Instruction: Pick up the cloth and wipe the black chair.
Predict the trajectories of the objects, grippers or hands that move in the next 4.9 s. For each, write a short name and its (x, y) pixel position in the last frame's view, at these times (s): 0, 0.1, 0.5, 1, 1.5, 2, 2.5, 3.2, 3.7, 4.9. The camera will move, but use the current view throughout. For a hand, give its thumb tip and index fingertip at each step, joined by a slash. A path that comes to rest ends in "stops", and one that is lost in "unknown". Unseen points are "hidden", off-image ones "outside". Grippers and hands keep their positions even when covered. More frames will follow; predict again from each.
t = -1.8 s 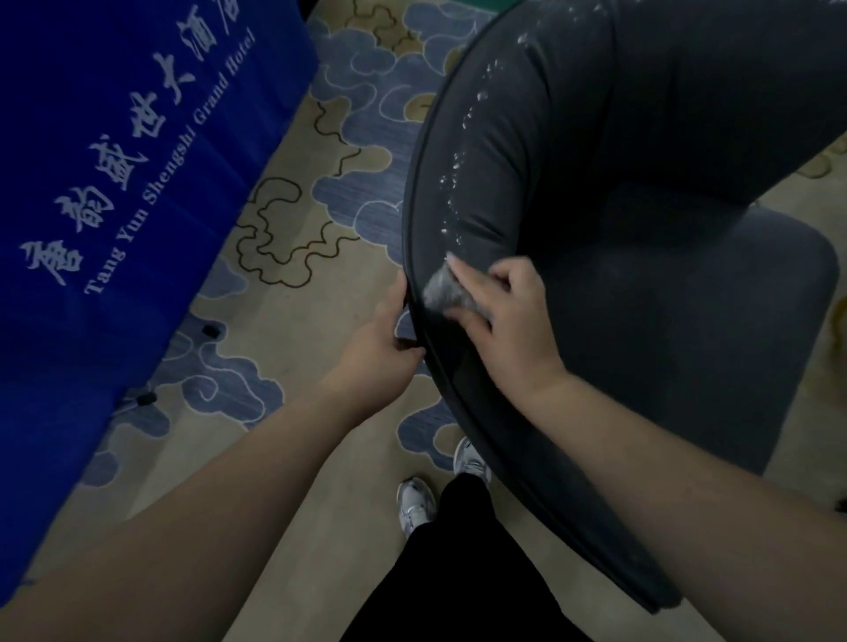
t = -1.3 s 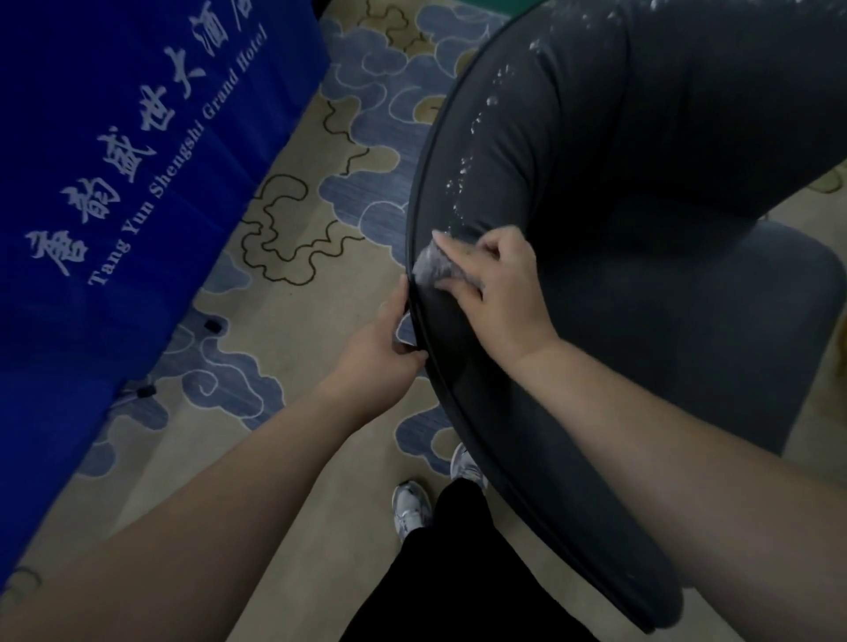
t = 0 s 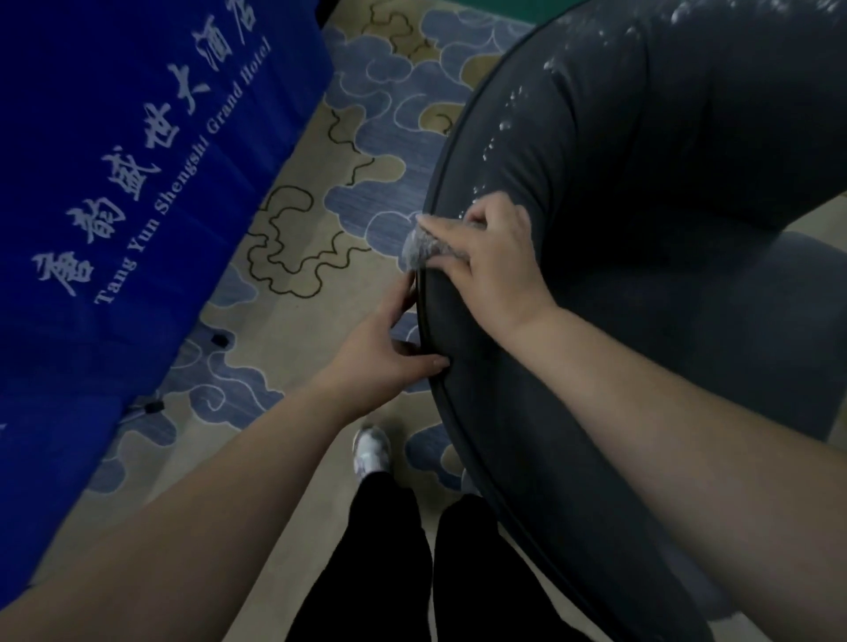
small gray cloth: (423, 246) (427, 266) (439, 242) (456, 219) (468, 177) (475, 159) (491, 128) (547, 46) (568, 50) (583, 102)
left hand: (443, 360)/(421, 264) (443, 360)/(415, 260) (431, 358)/(428, 242) (429, 260)/(434, 173) (438, 232)/(446, 145) (450, 188)/(465, 106) (466, 162)/(483, 81) (494, 117)/(523, 47) (497, 93)/(544, 23) (529, 78)/(572, 6)
right hand: (432, 255)/(422, 213) (440, 276)/(425, 238) (450, 252)/(445, 210) (466, 239)/(474, 188) (473, 195)/(488, 145) (482, 175)/(497, 121) (494, 145)/(512, 94) (544, 56)/(575, 16) (561, 61)/(595, 20) (572, 96)/(589, 92)

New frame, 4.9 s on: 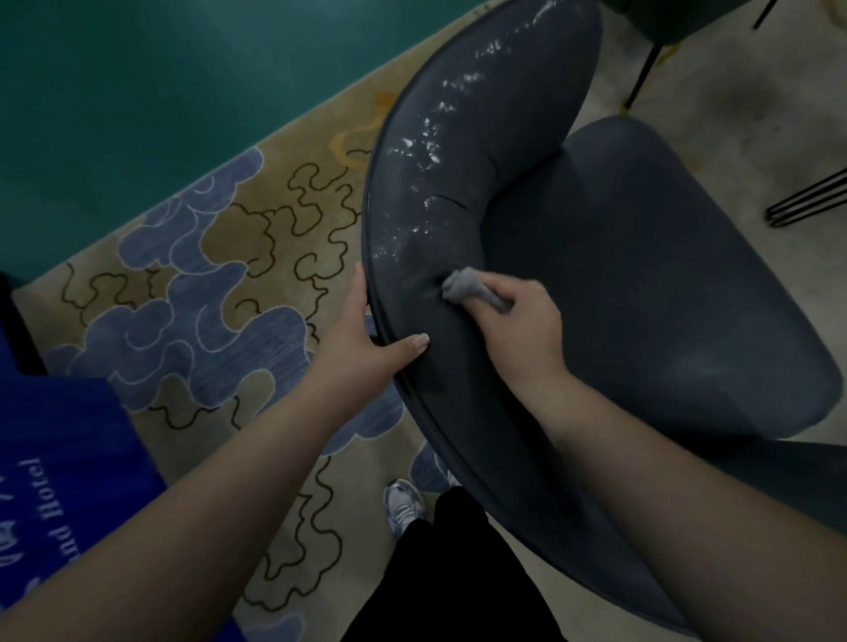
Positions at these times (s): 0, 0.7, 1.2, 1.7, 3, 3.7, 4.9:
small gray cloth: (468, 287) (483, 296) (465, 291) (427, 288) (401, 214) (418, 141) (398, 155)
left hand: (427, 332)/(381, 246) (422, 334)/(381, 254) (421, 335)/(368, 252) (424, 322)/(360, 236) (394, 265)/(362, 174) (392, 237)/(381, 139) (392, 211)/(393, 122)
right hand: (458, 294)/(458, 274) (474, 301)/(470, 288) (455, 304)/(470, 261) (432, 298)/(426, 256) (408, 225)/(403, 187) (425, 150)/(428, 109) (407, 164)/(396, 129)

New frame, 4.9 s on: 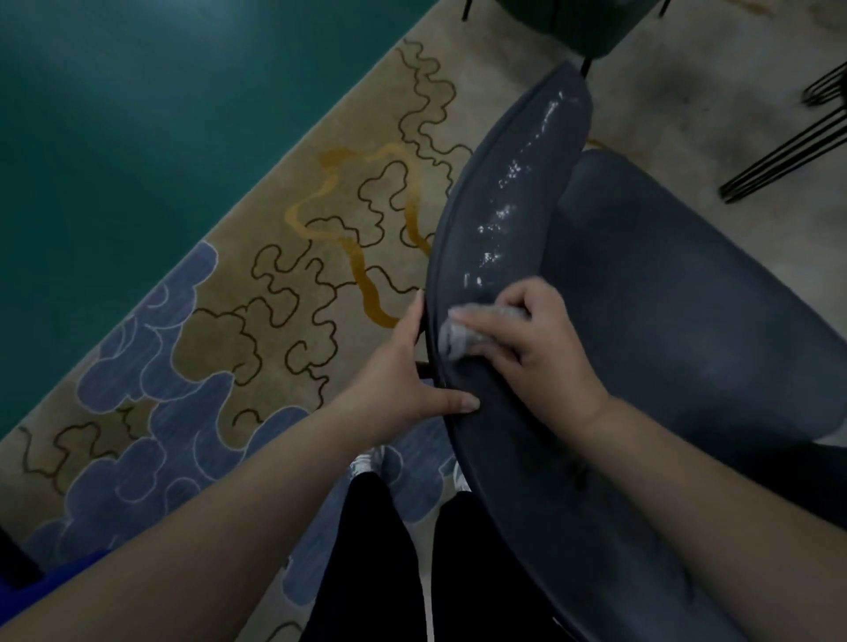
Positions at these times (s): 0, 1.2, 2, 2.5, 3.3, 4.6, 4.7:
small gray cloth: (464, 334) (482, 208) (520, 111) (528, 108) (580, 82) (529, 130) (549, 93)
left hand: (481, 405)/(437, 284) (467, 281)/(454, 183) (497, 214)/(488, 128) (529, 167)/(521, 99) (536, 156)/(509, 89) (494, 132)/(501, 106) (493, 128)/(501, 106)
right hand: (474, 338)/(458, 308) (489, 220)/(495, 179) (518, 118)/(528, 86) (527, 117)/(537, 81) (578, 86)/(587, 67) (533, 139)/(547, 98) (551, 99)/(566, 66)

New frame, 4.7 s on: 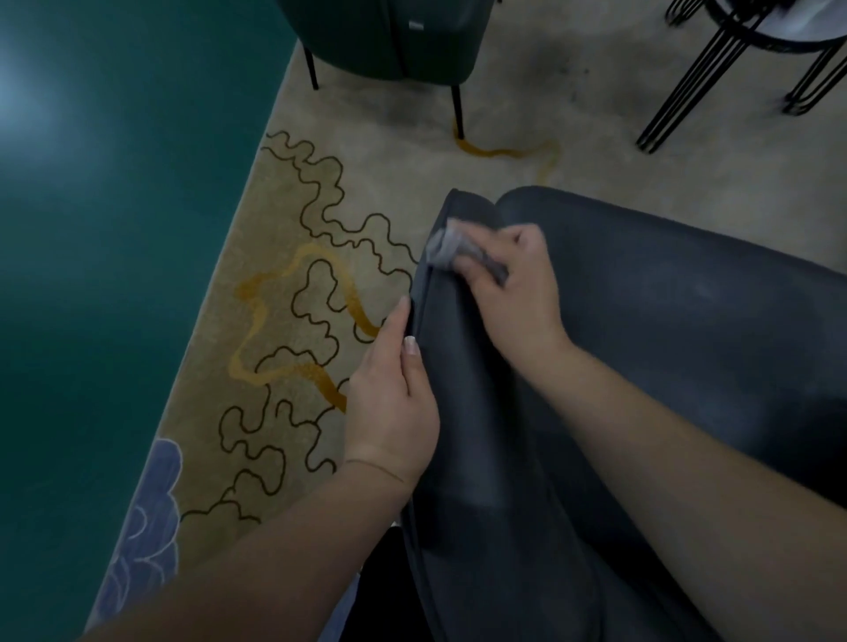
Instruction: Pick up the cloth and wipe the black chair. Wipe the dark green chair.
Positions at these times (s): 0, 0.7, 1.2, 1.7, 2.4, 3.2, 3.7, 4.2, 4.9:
small gray cloth: (453, 249) (421, 220) (440, 230) (498, 287) (285, 172) outside outside outside outside
left hand: (408, 338)/(404, 294) (404, 339)/(402, 301) (403, 336)/(401, 304) (393, 341)/(380, 300) (94, 226)/(132, 178) outside outside outside outside
right hand: (457, 255)/(457, 213) (423, 220)/(412, 197) (441, 237)/(439, 202) (500, 295)/(487, 269) (283, 176)/(274, 167) outside outside outside outside

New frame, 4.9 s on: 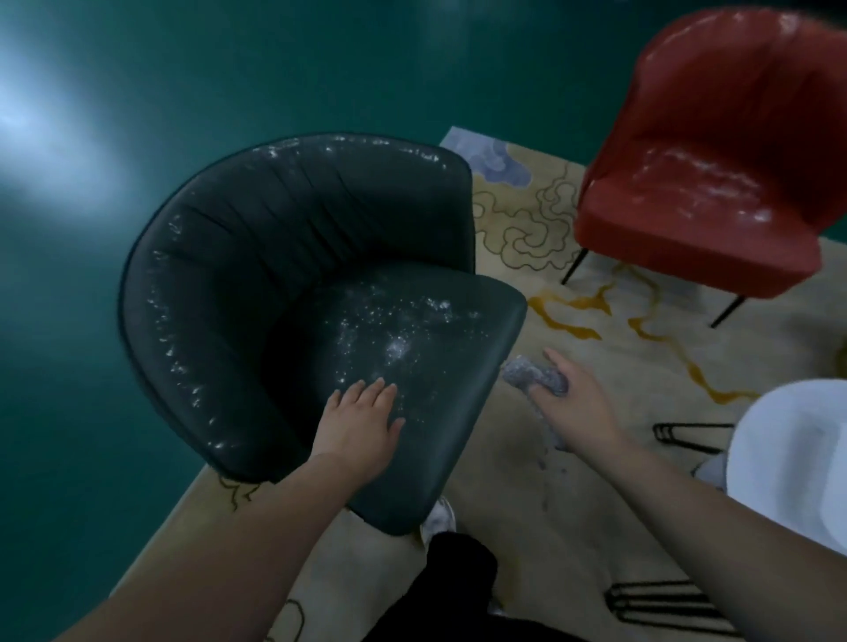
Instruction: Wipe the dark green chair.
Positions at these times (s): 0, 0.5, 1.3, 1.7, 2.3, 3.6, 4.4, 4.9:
small gray cloth: (532, 377) (462, 298) (408, 300) (398, 344) (339, 404) (351, 451) (342, 438) (359, 436)
left hand: (402, 412)/(393, 374) (371, 350)/(355, 324) (386, 384)/(356, 387) (391, 422)/(366, 427) (374, 456)/(358, 466) (396, 465)/(367, 487) (399, 461)/(367, 494) (402, 468)/(373, 487)
right hand: (528, 380)/(546, 346) (460, 306)/(455, 263) (402, 285)/(400, 284) (391, 345)/(376, 336) (354, 399)/(336, 398) (368, 450)/(343, 456) (350, 437)/(331, 444) (366, 435)/(350, 443)

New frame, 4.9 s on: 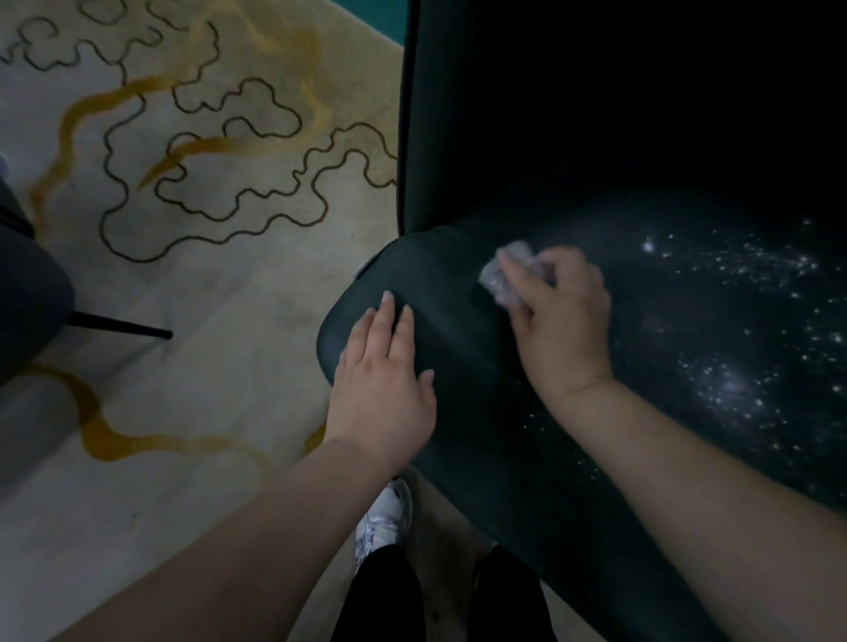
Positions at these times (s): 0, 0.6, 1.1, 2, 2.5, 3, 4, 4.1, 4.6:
small gray cloth: (510, 274) (517, 411) (561, 417) (627, 330) (626, 266) (650, 215) (793, 235) (791, 260) outside
left hand: (429, 363)/(402, 296) (457, 371)/(443, 307) (483, 372)/(474, 305) (557, 335)/(549, 270) (560, 304)/(547, 242) (580, 282)/(569, 222) (664, 289)/(661, 232) (669, 291)/(665, 235) (742, 278)/(734, 225)
right hand: (512, 291)/(499, 254) (516, 420)/(506, 389) (562, 433)/(561, 392) (625, 349)/(630, 301) (620, 288)/(627, 238) (643, 238)/(652, 187) (788, 248)/(814, 206) (772, 282)/(790, 239) outside

